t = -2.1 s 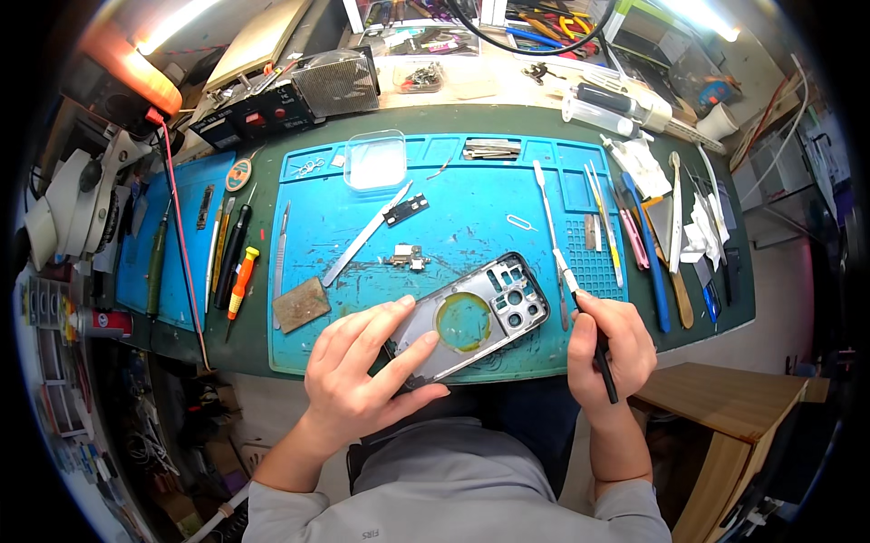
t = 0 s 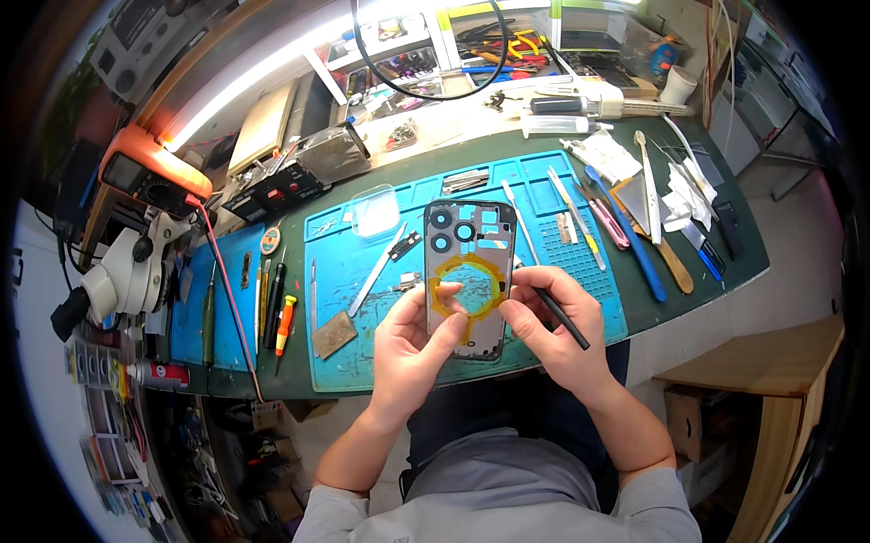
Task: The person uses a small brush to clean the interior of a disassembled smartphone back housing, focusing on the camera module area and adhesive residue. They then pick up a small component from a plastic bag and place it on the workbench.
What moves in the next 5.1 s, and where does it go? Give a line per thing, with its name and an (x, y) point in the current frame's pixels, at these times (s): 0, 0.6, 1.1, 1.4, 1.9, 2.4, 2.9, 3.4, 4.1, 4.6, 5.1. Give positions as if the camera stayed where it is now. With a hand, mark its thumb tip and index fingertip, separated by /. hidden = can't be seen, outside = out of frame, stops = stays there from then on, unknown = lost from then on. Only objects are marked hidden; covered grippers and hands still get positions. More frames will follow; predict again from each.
smartphone back housing with yellow ring: (468, 282) (470, 284) (470, 285) (471, 286) (470, 287) (469, 287) (472, 289) (467, 291) (468, 290) (466, 295) (470, 329)
black-handled scraper knife: (553, 308) (552, 308) (554, 308) (555, 309) (555, 309) (555, 309) (555, 311) (553, 312) (553, 311) (551, 314) (604, 297)
left hand: (461, 322)/(455, 287) (451, 317)/(450, 281) (452, 319)/(449, 282) (450, 318)/(449, 282) (450, 319)/(452, 284) (449, 320)/(451, 285) (455, 324)/(453, 288) (452, 325)/(451, 294) (449, 319)/(450, 291) (445, 326)/(441, 286) (465, 376)/(482, 345)

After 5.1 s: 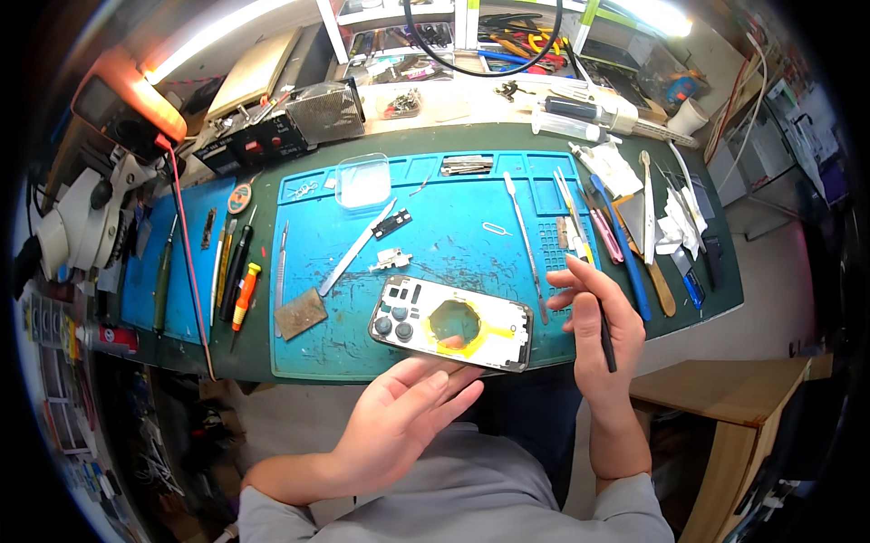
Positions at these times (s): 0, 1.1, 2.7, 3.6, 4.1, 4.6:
smartphone back housing with yellow ring: (451, 323) (447, 361) hidden (455, 367) stops
black-handled scraper knife: (598, 310) (573, 380) (553, 386) (562, 383) (563, 381) (565, 368)
left hand: (444, 375)/(459, 341) (489, 407)/(488, 338) unknown
right hand: (577, 294)/(568, 258) (558, 385)/(553, 358) (535, 383)/(535, 360) (545, 378)/(541, 353) (545, 379)/(539, 352) (544, 373)/(538, 342)

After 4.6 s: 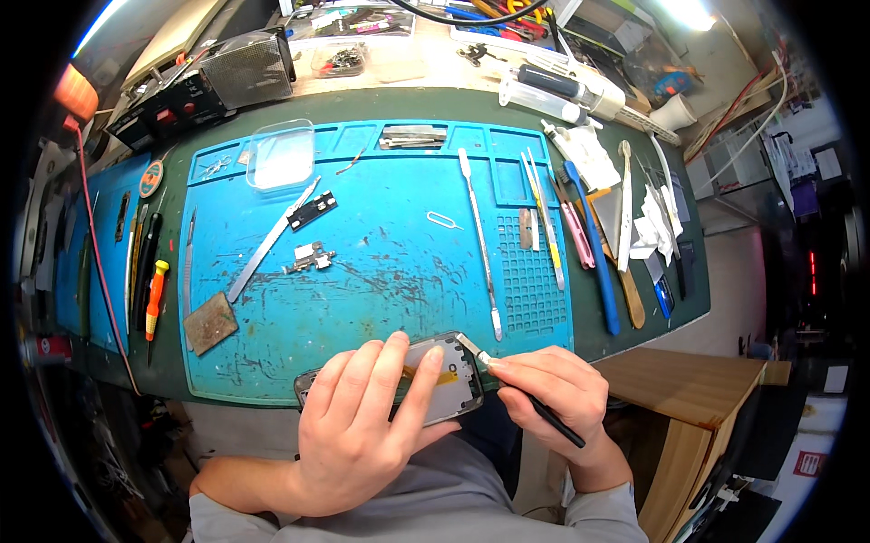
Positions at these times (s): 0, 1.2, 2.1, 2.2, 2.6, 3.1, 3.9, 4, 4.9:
smartphone back housing with yellow ring: (390, 383) (368, 372) stops
black-handled scraper knife: (522, 390) (526, 403) (527, 400) (526, 401) (526, 401) (525, 401) (523, 400) (517, 398) (503, 395)
left hand: (448, 424)/(430, 357) (413, 440)/(426, 376) (415, 437)/(429, 375) (415, 437)/(429, 375) (415, 438)/(429, 373) (412, 438)/(428, 371) (415, 438)/(429, 372) (415, 437)/(429, 371) (411, 429)/(412, 375)
right hand: (497, 391)/(492, 361) (504, 406)/(498, 384) (512, 406)/(496, 383) (512, 406)/(496, 384) (510, 404)/(496, 385) (510, 406)/(495, 384) (504, 407)/(490, 379) (499, 404)/(484, 377) (486, 401)/(470, 373)

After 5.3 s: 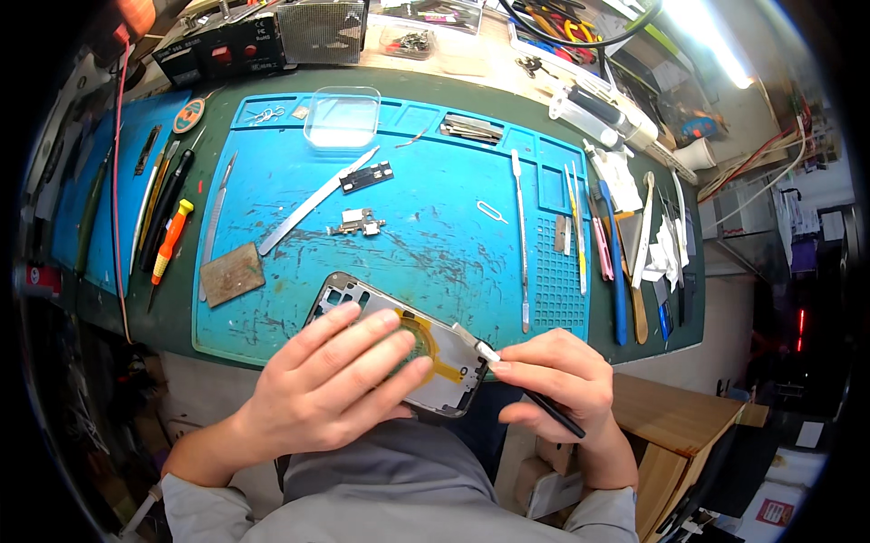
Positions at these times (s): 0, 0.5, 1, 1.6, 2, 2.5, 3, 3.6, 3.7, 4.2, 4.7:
black-handled scraper knife: (522, 383) (519, 377) (518, 376) (520, 376) (516, 373) (509, 372) (508, 367) (500, 362) (499, 361) (492, 361) (503, 362)
left hand: (407, 412)/(418, 362) (380, 398)/(335, 288) stops
right hand: (500, 402)/(496, 366) (513, 384)/(490, 364) (513, 382)/(489, 363) (513, 379)/(489, 359) (509, 379)/(487, 357) (503, 380)/(481, 356) (502, 379)/(481, 353) (496, 372)/(469, 346) (496, 371)/(469, 346) (489, 372)/(462, 346) (499, 368)/(472, 348)

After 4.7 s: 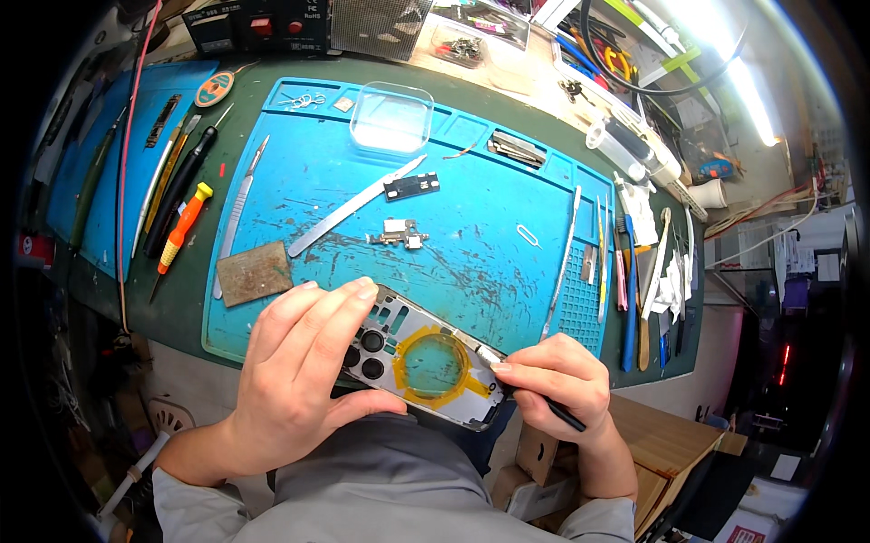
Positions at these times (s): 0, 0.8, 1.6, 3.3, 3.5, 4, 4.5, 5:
black-handled scraper knife: (523, 381) (523, 380) (523, 380) (517, 379) (513, 378) (507, 370) (499, 365) (496, 362)
right hand: (516, 386)/(497, 367) (515, 382)/(495, 364) (517, 388)/(496, 370) (506, 385)/(485, 364) (505, 383)/(483, 362) (499, 381)/(476, 355) (492, 373)/(465, 348) (491, 373)/(463, 345)

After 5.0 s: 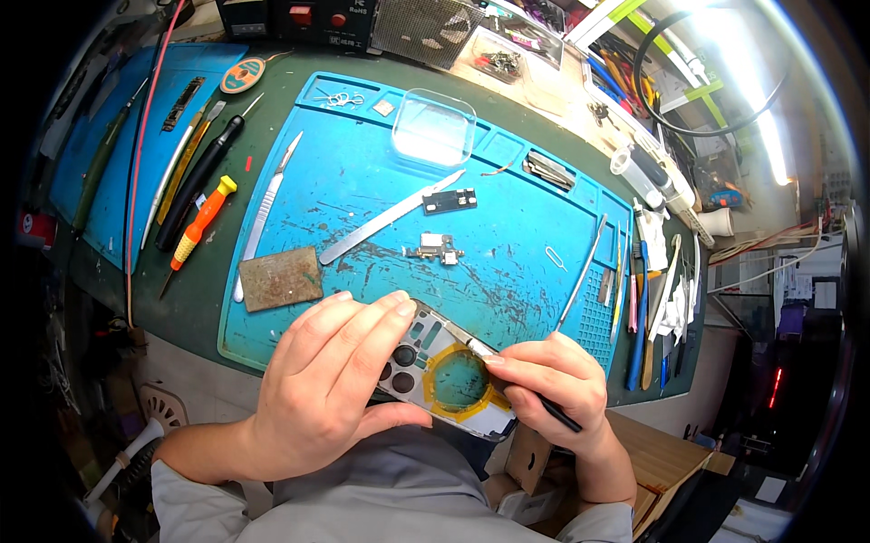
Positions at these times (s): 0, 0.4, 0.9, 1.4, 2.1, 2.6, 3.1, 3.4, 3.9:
black-handled scraper knife: (517, 377) (518, 379) (514, 375) (501, 370) (508, 372) (507, 373) (501, 371) stops
right hand: (509, 387)/(488, 361) (510, 385)/(490, 364) (503, 385)/(484, 357) (492, 381)/(472, 351) (499, 377)/(479, 354) (498, 379)/(478, 353) (490, 383)/(473, 352) stops

